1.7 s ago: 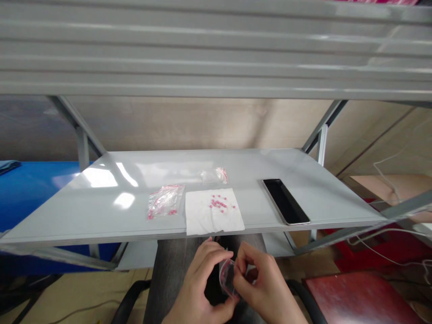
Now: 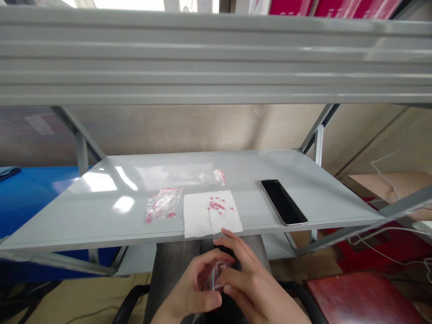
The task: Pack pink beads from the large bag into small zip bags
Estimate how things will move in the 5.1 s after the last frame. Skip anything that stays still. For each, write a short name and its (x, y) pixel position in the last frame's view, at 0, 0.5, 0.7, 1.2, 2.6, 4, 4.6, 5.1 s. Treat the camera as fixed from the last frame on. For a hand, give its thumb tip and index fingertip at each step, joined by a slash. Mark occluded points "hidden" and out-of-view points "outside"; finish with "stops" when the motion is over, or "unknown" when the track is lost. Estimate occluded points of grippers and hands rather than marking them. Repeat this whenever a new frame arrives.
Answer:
small clear zip bag: (213, 280) (208, 279) (206, 278) (203, 273) (191, 200) (202, 198) (189, 238) (207, 267)
left hand: (219, 304)/(232, 263) (212, 295)/(226, 262) (211, 293)/(224, 258) (208, 278)/(219, 252) (203, 204)/(205, 193) (208, 207)/(212, 196) (193, 237)/(197, 214) (205, 262)/(213, 240)
right hand: (230, 284)/(217, 291) (222, 280)/(221, 293) (221, 276)/(218, 289) (227, 275)/(213, 274) (228, 186)/(220, 186) (227, 186)/(220, 187) (237, 206)/(234, 205) (221, 200)/(216, 201)

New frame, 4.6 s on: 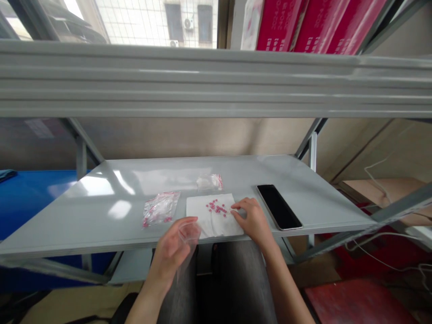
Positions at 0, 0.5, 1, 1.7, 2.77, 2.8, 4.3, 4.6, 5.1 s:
small clear zip bag: (187, 243) (204, 272) (204, 257) (213, 263) (210, 275) (208, 276) (151, 222) (185, 228) (216, 260)
left hand: (191, 241)/(195, 219) (202, 267)/(210, 245) (213, 262)/(193, 234) (202, 252)/(198, 267) (201, 262)/(205, 278) (200, 261)/(204, 279) (156, 217)/(159, 215) (164, 240)/(168, 241) (194, 269)/(199, 276)
right hand: (235, 211)/(231, 210) (219, 205)/(214, 206) (212, 264)/(212, 249) (224, 256)/(228, 268) (218, 264)/(218, 281) (218, 265)/(218, 281) (205, 210)/(200, 206) (207, 230)/(193, 237) (231, 261)/(227, 271)

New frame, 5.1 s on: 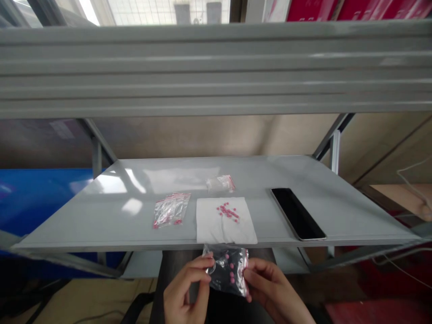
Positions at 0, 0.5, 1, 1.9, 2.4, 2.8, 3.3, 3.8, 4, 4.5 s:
small clear zip bag: (227, 269) (231, 285) (226, 279) (231, 289) (226, 297) (224, 288) (203, 212) (208, 209) stops
left hand: (203, 276)/(209, 285) (207, 284)/(210, 291) (229, 293)/(226, 310) (217, 301)/(220, 297) (238, 323)/(236, 267) (232, 299)/(229, 270) (213, 214)/(213, 204) stops
right hand: (244, 272)/(239, 281) (228, 294)/(234, 294) (215, 313)/(230, 312) (238, 296)/(242, 302) (242, 290)/(245, 300) (239, 266)/(243, 287) (253, 187)/(238, 193) (240, 188)/(228, 190) (239, 189)/(228, 191) (236, 190)/(226, 192)

